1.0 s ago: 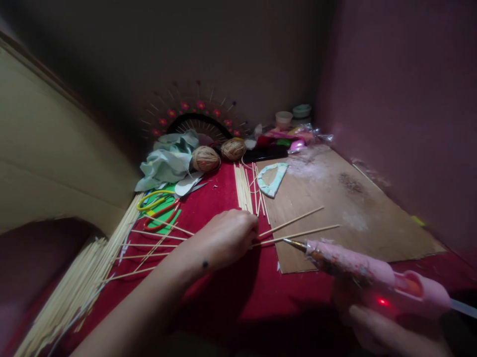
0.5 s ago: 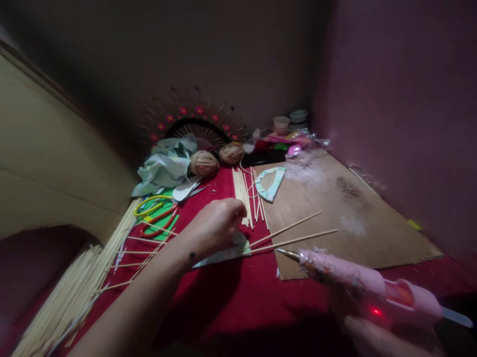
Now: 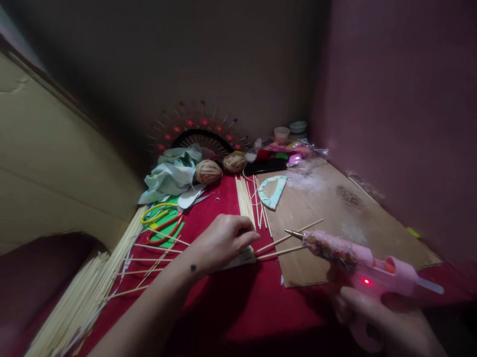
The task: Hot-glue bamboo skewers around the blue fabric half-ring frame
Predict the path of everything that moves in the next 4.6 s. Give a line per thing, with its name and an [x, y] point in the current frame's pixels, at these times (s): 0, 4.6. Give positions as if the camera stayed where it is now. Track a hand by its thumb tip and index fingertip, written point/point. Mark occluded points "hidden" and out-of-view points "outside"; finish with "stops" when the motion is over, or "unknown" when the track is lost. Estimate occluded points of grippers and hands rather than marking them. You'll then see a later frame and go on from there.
left hand: [258, 232]/[251, 244] [230, 290]/[237, 260]

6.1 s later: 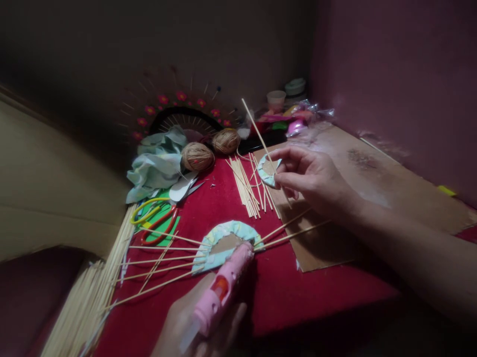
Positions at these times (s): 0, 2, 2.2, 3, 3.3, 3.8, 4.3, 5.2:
pink hot glue gun: [224, 286] hidden [219, 291] [224, 286] [223, 282] [222, 287] [221, 286] [205, 295]
bamboo skewer: [266, 151] [265, 149] [265, 148] [267, 152] [270, 168] [275, 144] [276, 149] [287, 192]
right hand: [273, 180]/[270, 163] [274, 180]/[270, 164] [271, 180]/[270, 164] [274, 178]/[264, 168] [273, 180]/[260, 179] [266, 194]/[253, 198] [265, 194]/[260, 203] [263, 218]/[270, 230]

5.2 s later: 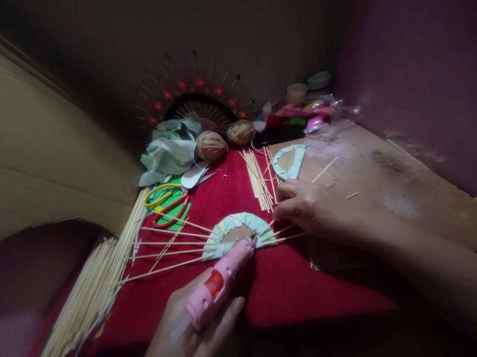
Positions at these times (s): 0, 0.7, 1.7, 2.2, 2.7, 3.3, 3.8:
bamboo skewer: [306, 187] [303, 200] [304, 208] [304, 206] stops
left hand: [248, 297]/[250, 245] [243, 295]/[250, 247] [245, 294]/[249, 246] [246, 297]/[248, 247] [221, 252]/[239, 246] [230, 241]/[247, 249] [232, 236]/[249, 247]
right hand: [278, 212]/[284, 225] [281, 213]/[284, 227] [277, 219]/[277, 231] [281, 220]/[280, 235] [280, 223]/[277, 233] stops

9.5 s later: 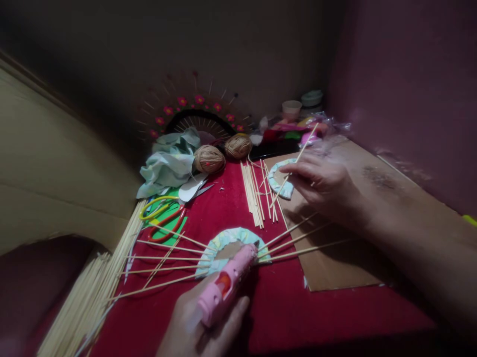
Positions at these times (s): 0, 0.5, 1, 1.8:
pink hot glue gun: [227, 283] [226, 286] [218, 294] [221, 291]
bamboo skewer: [295, 164] [292, 169] [291, 173] [300, 188]
left hand: [247, 296]/[257, 283] [247, 300]/[250, 257] [236, 310]/[242, 265] [237, 310]/[241, 259]
right hand: [289, 173]/[277, 176] [287, 176]/[277, 177] [288, 176]/[277, 177] [283, 191]/[273, 195]

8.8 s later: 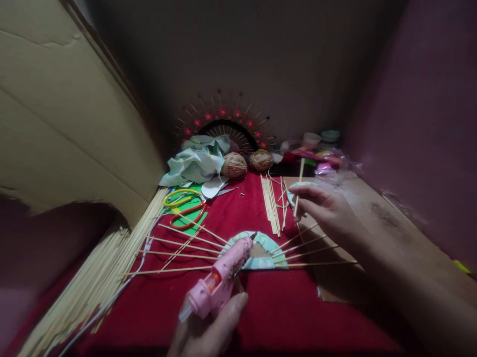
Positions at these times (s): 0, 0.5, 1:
right hand: [296, 199]/[289, 193] [299, 208]/[290, 214] [264, 232]/[262, 240]

